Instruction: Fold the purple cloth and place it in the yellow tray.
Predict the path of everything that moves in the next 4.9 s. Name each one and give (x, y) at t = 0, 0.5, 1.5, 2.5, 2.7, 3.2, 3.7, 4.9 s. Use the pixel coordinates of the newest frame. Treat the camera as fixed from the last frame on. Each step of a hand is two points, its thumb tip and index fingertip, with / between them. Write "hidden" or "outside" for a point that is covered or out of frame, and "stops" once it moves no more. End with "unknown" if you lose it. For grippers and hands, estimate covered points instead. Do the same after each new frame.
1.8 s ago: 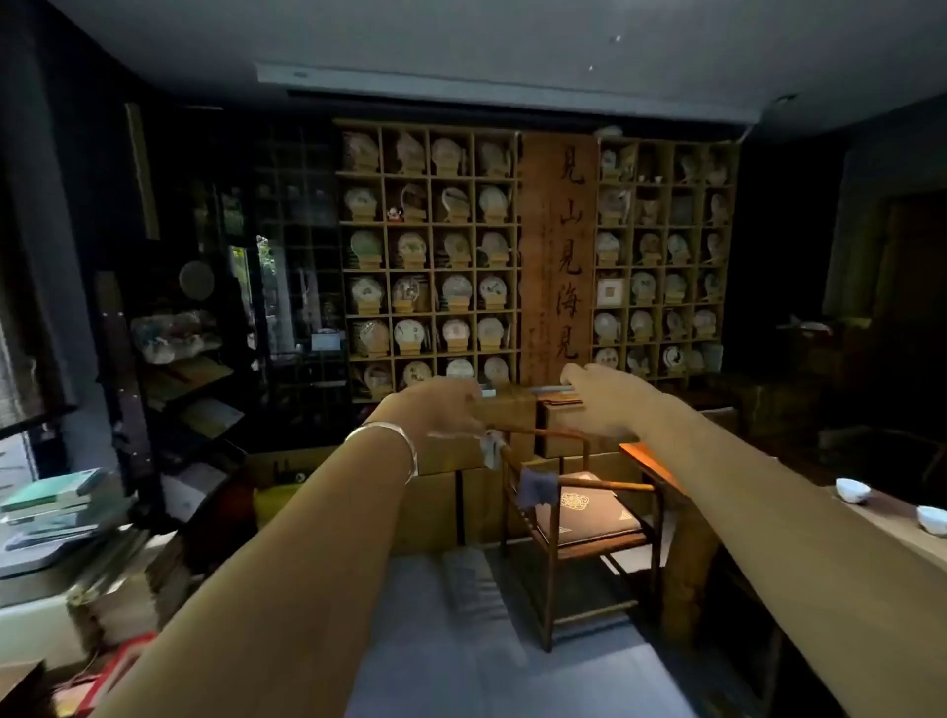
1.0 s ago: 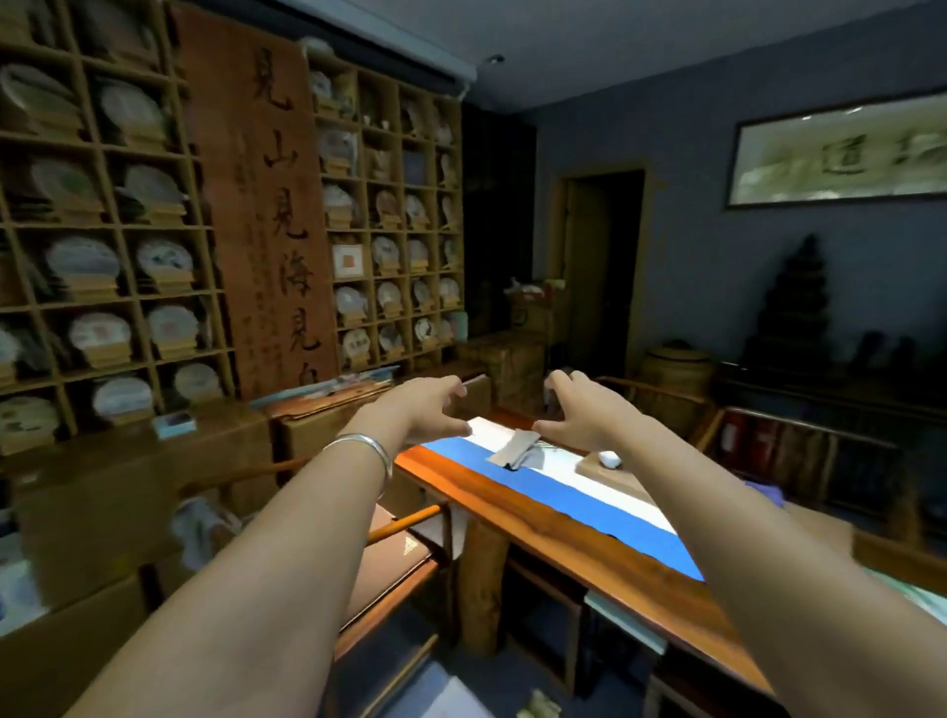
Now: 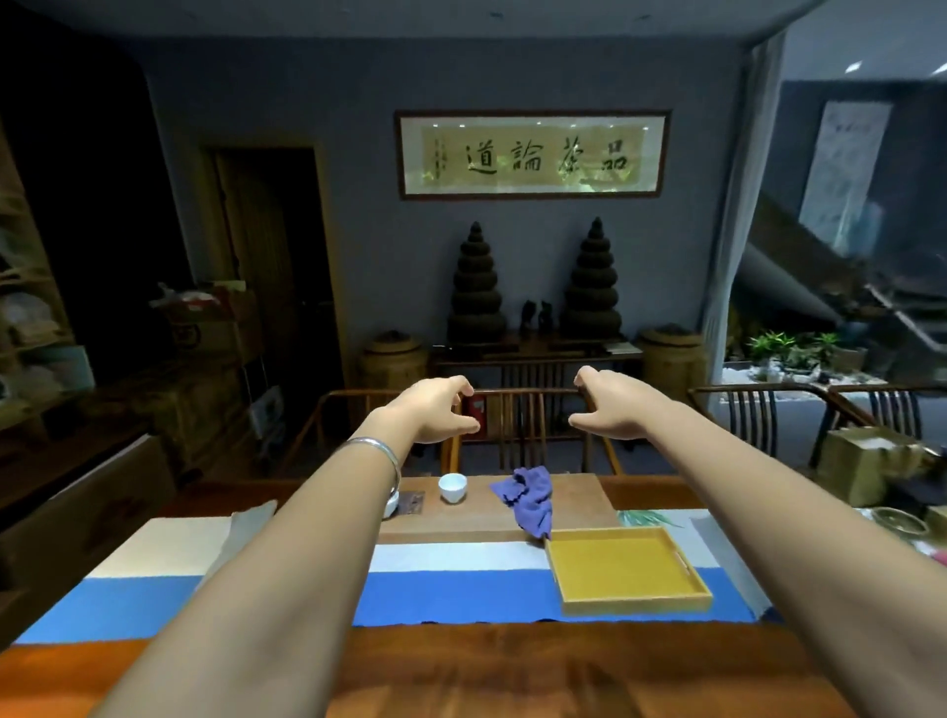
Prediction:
purple cloth: (528, 499) (528, 499) (528, 490) (513, 486) (511, 480) (502, 529) (464, 600) (460, 614)
left hand: (478, 423)/(471, 390) (511, 380)/(508, 362) (516, 491)/(509, 490) (488, 466)/(488, 469) (478, 459)/(480, 462) (443, 519)/(442, 527) (386, 607)/(377, 611) (411, 583)/(403, 577)
right hand: (568, 416)/(581, 383) (533, 375)/(539, 356) (544, 490)/(544, 484) (542, 482)/(549, 480) (550, 492)/(562, 482) (553, 554)/(560, 551) (507, 672)/(509, 673) (527, 616)/(537, 605)

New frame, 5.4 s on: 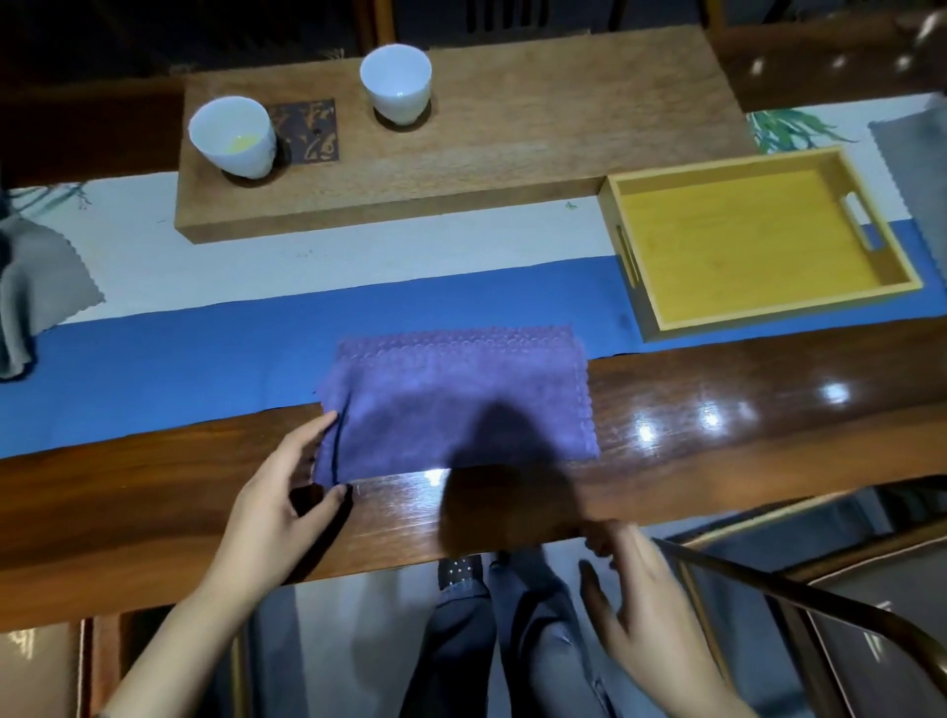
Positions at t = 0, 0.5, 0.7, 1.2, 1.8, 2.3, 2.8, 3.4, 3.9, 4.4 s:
purple cloth: (459, 403) (447, 400) (445, 401) (482, 440) (491, 441) (498, 434) (503, 425) (506, 419) (507, 420) (519, 420)
left hand: (345, 495)/(337, 419) (323, 479)/(325, 440) (298, 456)/(314, 435) (285, 479)/(312, 453) (383, 402)/(365, 389) (367, 370)/(357, 375) (381, 350)/(373, 357) (380, 356)/(365, 345) (382, 489)/(378, 463) (342, 455)/(366, 452)
right hand: (580, 574)/(576, 541) (563, 455)/(566, 425) (577, 465)/(581, 449) (629, 505)/(629, 494) (593, 398)/(601, 381) (629, 391)/(634, 393) (634, 396)/(640, 390) (646, 372)/(658, 363) (629, 510)/(632, 469) (674, 473)/(672, 468)

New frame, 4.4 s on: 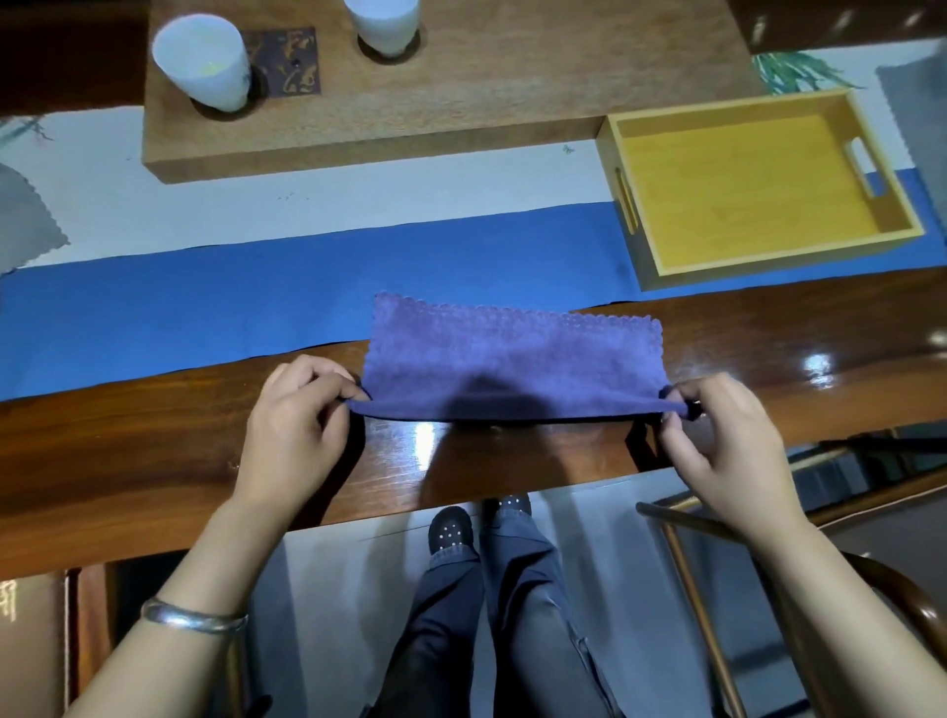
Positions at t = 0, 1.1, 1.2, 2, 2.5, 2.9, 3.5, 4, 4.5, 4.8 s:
purple cloth: (513, 364) (515, 355) (515, 354) (508, 355) (561, 326) (607, 352) (611, 358) (610, 356) (613, 334) (643, 246)
left hand: (328, 402)/(353, 398) (358, 311)/(368, 312) (357, 310)/(369, 300) (396, 343)/(367, 349) (557, 369)/(503, 275) (512, 345)/(516, 309) (568, 364)/(536, 339) (560, 366)/(531, 383) (557, 330)/(544, 330) (526, 248)/(543, 241)
right hand: (671, 417)/(669, 411) (642, 345)/(654, 356) (642, 344)/(655, 354) (511, 376)/(511, 351) (510, 349)/(522, 351) (648, 365)/(639, 376) (681, 360)/(682, 389) (654, 363)/(673, 400) (626, 403)/(646, 371) (674, 368)/(670, 368)

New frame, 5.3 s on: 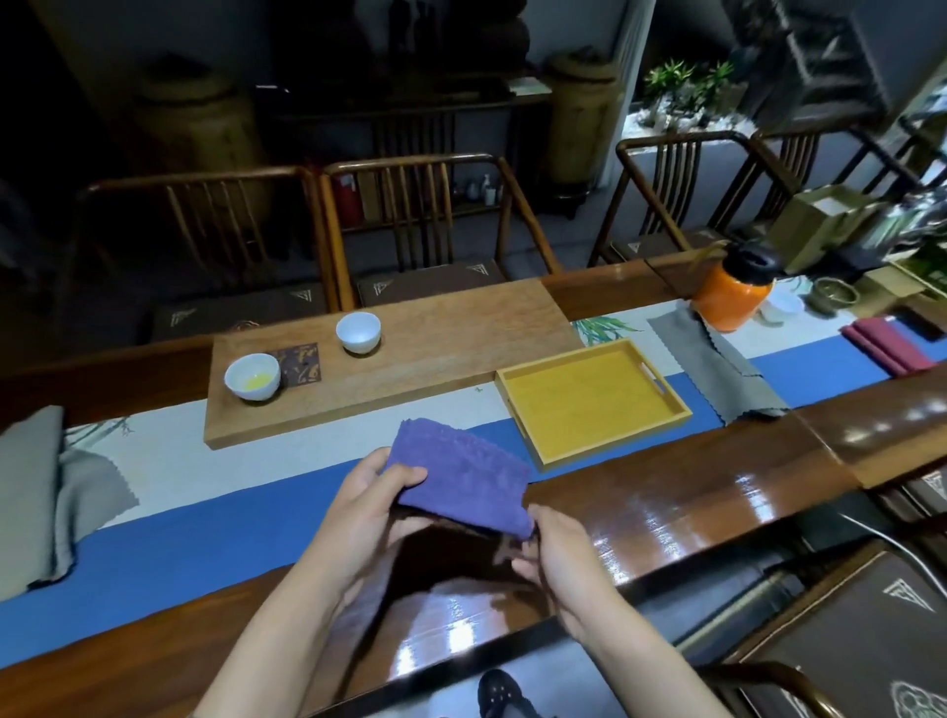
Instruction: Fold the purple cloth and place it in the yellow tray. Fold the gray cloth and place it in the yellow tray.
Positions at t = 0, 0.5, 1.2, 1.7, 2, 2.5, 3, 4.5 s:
purple cloth: (462, 477) (571, 420) (604, 372) (550, 375) stops
gray cloth: (715, 364) (715, 364) (715, 364) (715, 364) (715, 364) (715, 364) (715, 364) (823, 354)
left hand: (425, 470)/(433, 458) (532, 408)/(547, 400) (575, 386)/(574, 392) (524, 381)/(518, 387) (519, 391)/(511, 391) (614, 369)/(611, 362) (718, 346)/(716, 339) (776, 325)/(764, 331)
right hand: (525, 512)/(502, 525) (652, 424)/(588, 435) (630, 370)/(638, 367) (570, 374)/(577, 380) (565, 372)/(585, 368) (635, 360)/(641, 358) (768, 364)/(774, 364) (877, 292)/(890, 307)

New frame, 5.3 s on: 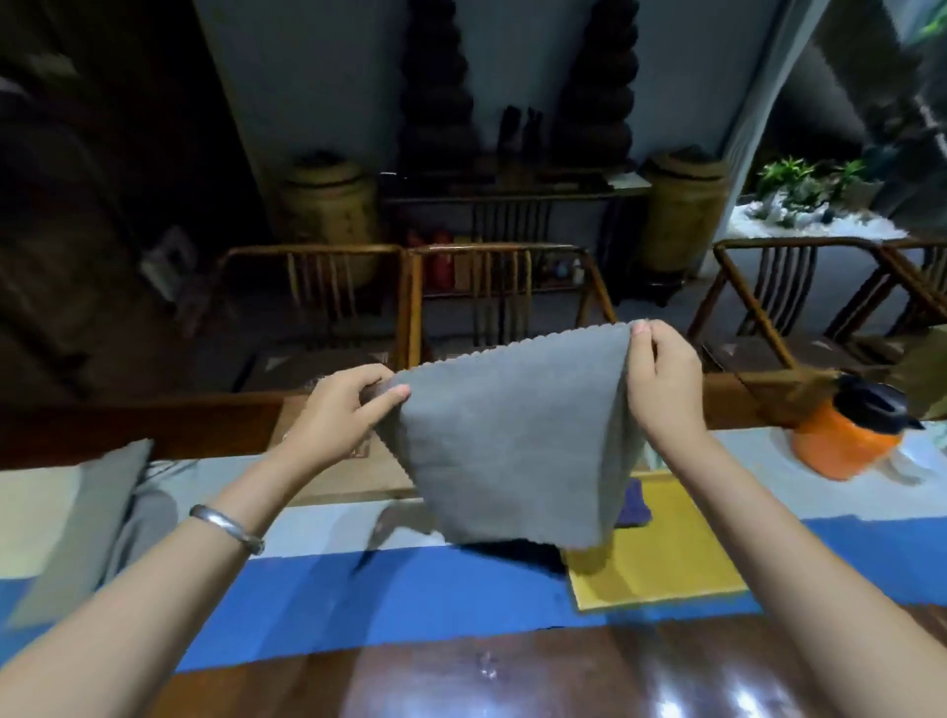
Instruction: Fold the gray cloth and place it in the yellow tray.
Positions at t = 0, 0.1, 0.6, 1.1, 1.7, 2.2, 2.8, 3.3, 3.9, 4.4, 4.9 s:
gray cloth: (513, 437) (462, 455) (376, 418) (385, 610) (399, 653) (405, 649) (398, 644) (400, 646) stops
left hand: (405, 387)/(403, 403) (344, 389)/(345, 404) (247, 377)/(262, 396) (269, 585)/(263, 617) (317, 603)/(307, 616) (322, 588)/(307, 605) (293, 639)/(286, 638) (287, 704)/(289, 693) (302, 626)/(296, 639) (309, 613)/(296, 629) (307, 611)/(295, 625)
right hand: (640, 325)/(627, 356) (587, 336)/(572, 359) (502, 336)/(492, 354) (518, 578)/(516, 611) (505, 605)/(505, 620) (501, 589)/(509, 602) (493, 643)/(505, 634) (498, 704)/(499, 694) (499, 632)/(508, 652) (500, 622)/(512, 644) (507, 622)/(519, 648)

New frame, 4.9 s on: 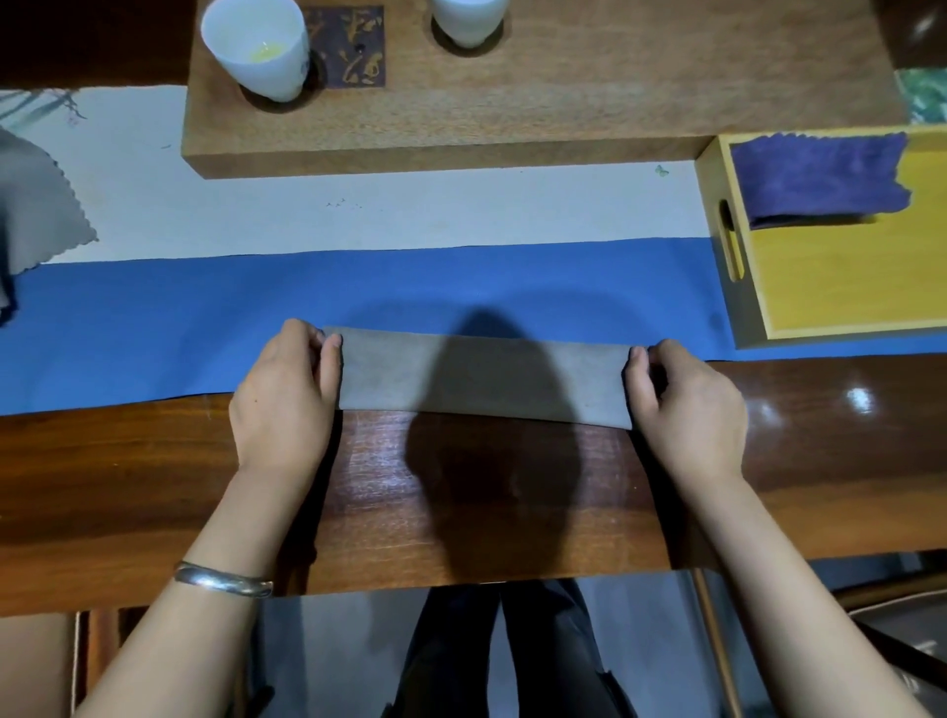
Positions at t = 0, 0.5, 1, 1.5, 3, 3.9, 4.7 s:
gray cloth: (485, 378) (486, 378) (490, 376) (622, 329) (906, 224) (839, 247) (831, 252)
left hand: (327, 333)/(312, 350) (360, 378)/(320, 374) (379, 362)/(361, 367) (612, 399)/(582, 273) (834, 196)/(820, 206) (799, 215)/(748, 220) (745, 229)/(722, 225)
right hand: (645, 355)/(661, 388) (564, 393)/(560, 391) (502, 380)/(485, 369) (605, 350)/(582, 350) outside (872, 230)/(921, 279) (913, 216)/outside

